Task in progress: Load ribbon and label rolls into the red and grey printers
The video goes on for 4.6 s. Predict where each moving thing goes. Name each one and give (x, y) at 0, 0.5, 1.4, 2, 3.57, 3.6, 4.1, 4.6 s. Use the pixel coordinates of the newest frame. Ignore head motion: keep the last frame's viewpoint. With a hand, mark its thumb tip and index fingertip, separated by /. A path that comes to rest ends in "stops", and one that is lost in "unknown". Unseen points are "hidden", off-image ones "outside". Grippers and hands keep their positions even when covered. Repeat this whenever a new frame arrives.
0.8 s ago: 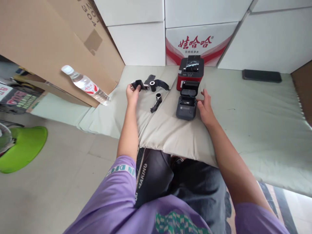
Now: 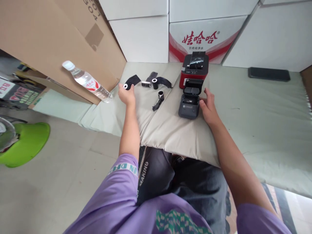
black roll with white core and long tail: (155, 83) (155, 83) (155, 83) (143, 69) (187, 101) (188, 101) hidden hidden
left hand: (132, 85)/(126, 87) (132, 86)/(127, 87) (157, 89)/(154, 82) (149, 66)/(155, 63) (193, 103)/(191, 103) (193, 103)/(191, 103) (186, 91)/(188, 86) (186, 98)/(189, 89)
right hand: (200, 102)/(204, 86) (199, 102)/(201, 88) (198, 103)/(201, 88) (198, 102)/(200, 88) (204, 84)/(199, 82) (204, 85)/(199, 83) (196, 97)/(194, 92) (193, 100)/(192, 90)

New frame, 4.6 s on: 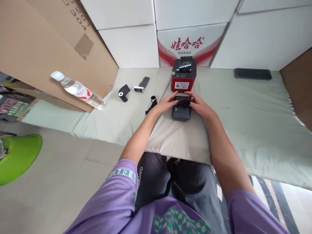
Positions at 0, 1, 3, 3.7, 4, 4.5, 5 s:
small grey printer: (181, 109) hidden (211, 86) stops
red printer with black lid: (184, 75) (184, 75) (183, 102) stops
left hand: (178, 101)/(181, 91) (170, 91)/(172, 86) (172, 103)/(172, 93) (169, 100)/(173, 88) (170, 101)/(174, 87) (170, 101)/(171, 84) (171, 100)/(173, 87)

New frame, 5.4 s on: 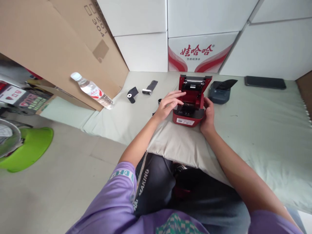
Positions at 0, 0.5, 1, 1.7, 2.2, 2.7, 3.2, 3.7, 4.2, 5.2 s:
black roll with printed tail: (188, 106) (194, 101) (194, 99) (147, 70) (153, 81) (157, 85) (154, 86) (157, 88) stops
black ribbon roll with wide hollow core: (160, 101) (160, 101) (160, 101) (160, 101) (160, 101) (160, 101) (160, 101) (160, 101) (160, 103) (193, 86)
left hand: (180, 101)/(184, 106) (185, 104)/(191, 105) (183, 101)/(190, 102) (155, 69)/(149, 74) (157, 79)/(152, 85) (159, 87)/(159, 86) (159, 86)/(153, 87) (157, 70)/(149, 76) (162, 102)/(162, 100) (186, 94)/(191, 87)

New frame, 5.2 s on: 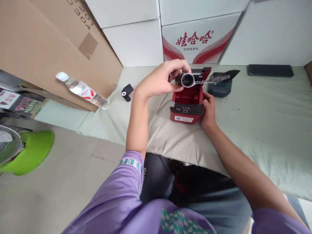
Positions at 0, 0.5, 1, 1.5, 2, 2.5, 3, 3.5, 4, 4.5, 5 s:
black ribbon roll with wide hollow core: (188, 81) (186, 82) (188, 88) (192, 94) (192, 93) (192, 91) (191, 93) (189, 85) (188, 91) (188, 95) (190, 103)
left hand: (182, 89)/(188, 81) (185, 93)/(185, 90) (184, 98)/(186, 91) (189, 103)/(189, 91) (187, 101)/(189, 95) (184, 98)/(186, 97) (185, 103)/(186, 95) (185, 99)/(186, 89) (183, 103)/(183, 94) (185, 104)/(186, 98) (183, 104)/(189, 104)
right hand: (204, 100)/(202, 93) (204, 100)/(202, 94) (204, 100)/(201, 94) (204, 100)/(202, 94) (204, 99)/(202, 94) (204, 100)/(201, 94) (204, 100)/(200, 95) (204, 100)/(200, 95) (203, 100)/(200, 95) (203, 100)/(200, 95) (206, 83)/(205, 72)

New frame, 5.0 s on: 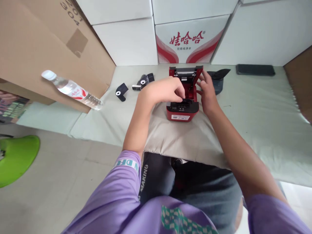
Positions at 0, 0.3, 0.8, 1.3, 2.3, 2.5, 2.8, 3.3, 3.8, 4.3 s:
small grey printer: (217, 82) (217, 82) (217, 82) (217, 82) (217, 82) (217, 82) (217, 82) (217, 82) (212, 80) (183, 107)
red printer with black lid: (183, 103) (183, 102) (182, 102) (182, 102) (183, 102) (185, 95) (184, 70) (184, 73) stops
left hand: (179, 102)/(184, 102) (175, 101)/(180, 104) (172, 90)/(173, 85) (174, 95)/(176, 88) (175, 105)/(171, 90) (175, 95)/(172, 81) (176, 71)/(173, 61) unknown
right hand: (200, 82)/(199, 71) (206, 79)/(198, 79) (194, 93)/(197, 82) (193, 94)/(197, 82) (182, 115)/(190, 97) (179, 109)/(192, 90) (180, 82)/(192, 67) (193, 80)/(205, 68) (201, 82)/(225, 72) (175, 111)/(198, 92)

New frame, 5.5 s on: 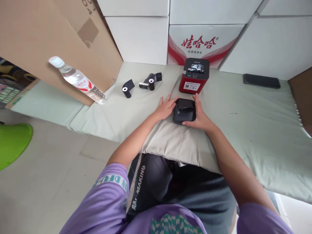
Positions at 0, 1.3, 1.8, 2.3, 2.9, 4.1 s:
small grey printer: (184, 111) (186, 114) (186, 113) (187, 112) (191, 111) (188, 111)
black roll with white core and long tail: hidden hidden hidden hidden (189, 99) (153, 80)
left hand: (175, 104)/(181, 98) (169, 117)/(175, 106) (167, 116)/(177, 106) (172, 107)/(181, 94) (187, 96)/(191, 97) (161, 82)/(153, 82)
right hand: (181, 126)/(193, 92) (182, 123)/(201, 92) (182, 123)/(200, 92) (183, 124)/(201, 91) (183, 124)/(200, 91) (182, 123)/(197, 92)

